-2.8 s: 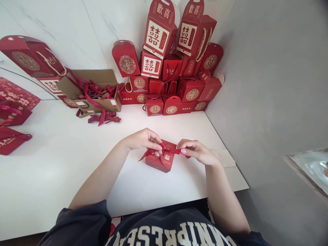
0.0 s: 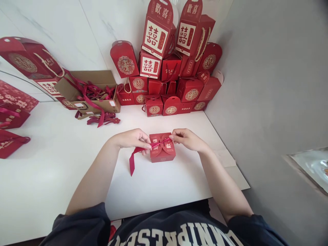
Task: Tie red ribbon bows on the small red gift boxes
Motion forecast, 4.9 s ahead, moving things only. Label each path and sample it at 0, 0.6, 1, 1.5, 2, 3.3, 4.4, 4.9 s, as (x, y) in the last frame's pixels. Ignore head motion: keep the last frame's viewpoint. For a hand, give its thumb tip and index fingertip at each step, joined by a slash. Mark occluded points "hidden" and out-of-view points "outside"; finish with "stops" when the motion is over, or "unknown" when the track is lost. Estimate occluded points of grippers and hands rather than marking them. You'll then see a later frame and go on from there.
left hand: (152, 149)/(151, 152) (157, 149)/(157, 150) (162, 145)/(164, 142) (162, 149)/(167, 144) (164, 142)/(164, 145) (161, 148)/(160, 143) (159, 144)/(161, 144) (157, 140)/(156, 145)
right hand: (171, 137)/(175, 143) (171, 140)/(175, 144) (171, 140)/(174, 144) (166, 143)/(160, 145) (166, 140)/(164, 140) (169, 141)/(165, 144) (163, 144)/(161, 143) (165, 144)/(162, 144)

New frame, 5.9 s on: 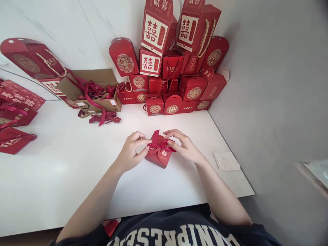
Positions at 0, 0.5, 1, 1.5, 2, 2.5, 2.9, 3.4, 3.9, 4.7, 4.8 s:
left hand: (146, 146)/(153, 144) (144, 150)/(153, 152) (146, 148)/(155, 146) (148, 147)/(153, 146) (151, 146)/(158, 144) (158, 143)/(155, 149) (160, 150)/(152, 149) (158, 147)/(150, 149) (155, 142)/(151, 150) (157, 144)/(152, 154) (157, 142)/(154, 153)
right hand: (170, 143)/(165, 140) (169, 146)/(164, 146) (166, 146)/(166, 148) (165, 145)/(164, 147) (164, 146)/(167, 151) (165, 144)/(169, 150) (166, 140)/(171, 147) (169, 137)/(173, 145) (165, 147)/(169, 151) (167, 142)/(172, 148) (165, 145)/(169, 147)

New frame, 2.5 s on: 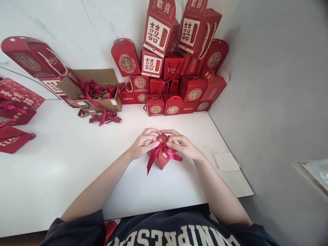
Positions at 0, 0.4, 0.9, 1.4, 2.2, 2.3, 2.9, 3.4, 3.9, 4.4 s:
left hand: (159, 143)/(155, 149) (161, 149)/(152, 149) (159, 147)/(151, 149) (156, 142)/(152, 149) (158, 144)/(153, 153) (158, 142)/(155, 153) (160, 145)/(153, 154) (158, 138)/(158, 146) (164, 154)/(158, 150) (163, 154)/(161, 148)
right hand: (167, 144)/(170, 150) (167, 140)/(171, 147) (170, 137)/(173, 145) (166, 147)/(170, 151) (168, 142)/(173, 148) (166, 145)/(170, 147) (166, 140)/(174, 148) (176, 157)/(185, 164) (171, 147)/(171, 146) (168, 148)/(174, 153)

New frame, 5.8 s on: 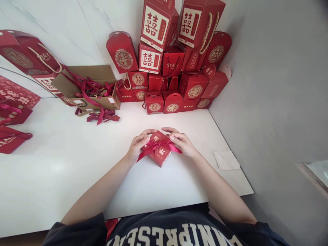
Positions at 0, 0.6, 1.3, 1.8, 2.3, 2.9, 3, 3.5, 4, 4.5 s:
red satin ribbon: (158, 145) (156, 146) (159, 147) (155, 149) (157, 151) (155, 150) (154, 150) (155, 149) (154, 147) (158, 148)
left hand: (149, 137)/(154, 142) (151, 138)/(148, 148) (154, 139)/(145, 147) (155, 140)/(147, 147) (162, 151)/(155, 146) (162, 153)/(155, 149) (161, 154)/(155, 149) (162, 154)/(155, 148) (162, 154)/(157, 146) (159, 149)/(151, 149)
right hand: (171, 136)/(170, 141) (153, 157)/(150, 158) (168, 154)/(177, 156) (164, 170)/(172, 176) (172, 140)/(171, 141) (164, 148)/(172, 151) (164, 147)/(174, 149) (167, 145)/(169, 153) (170, 145)/(170, 153) (171, 145)/(171, 153)

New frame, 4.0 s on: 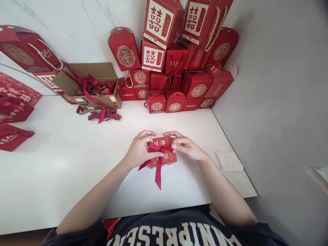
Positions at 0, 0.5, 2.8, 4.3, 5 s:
small red gift box with gold characters: (162, 151) (164, 152) (16, 150) outside outside
red satin ribbon: (159, 150) (164, 151) (5, 147) outside outside
small red gift box with gold emblem and cord handles: (157, 103) (157, 103) (157, 103) (157, 102) (161, 133)
left hand: (164, 155)/(159, 146) (161, 150)/(153, 149) (81, 137)/(72, 143) (156, 105)/(154, 97) (155, 142)/(157, 143)
right hand: (173, 145)/(173, 153) (173, 145)/(174, 153) (163, 160)/(159, 159) (161, 150)/(159, 152) (174, 142)/(170, 139)

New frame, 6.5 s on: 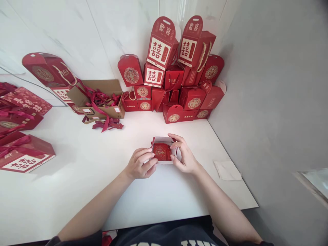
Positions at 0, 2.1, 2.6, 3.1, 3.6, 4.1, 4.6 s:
red satin ribbon: (101, 112) (96, 109) (88, 107) (143, 138) (159, 139) (178, 123) (201, 120)
left hand: (154, 162)/(157, 161) (101, 111)/(104, 112) (89, 107)/(98, 101) (140, 138)/(152, 128) (159, 140)/(163, 135) (166, 158)/(167, 156) (165, 178)/(165, 174)

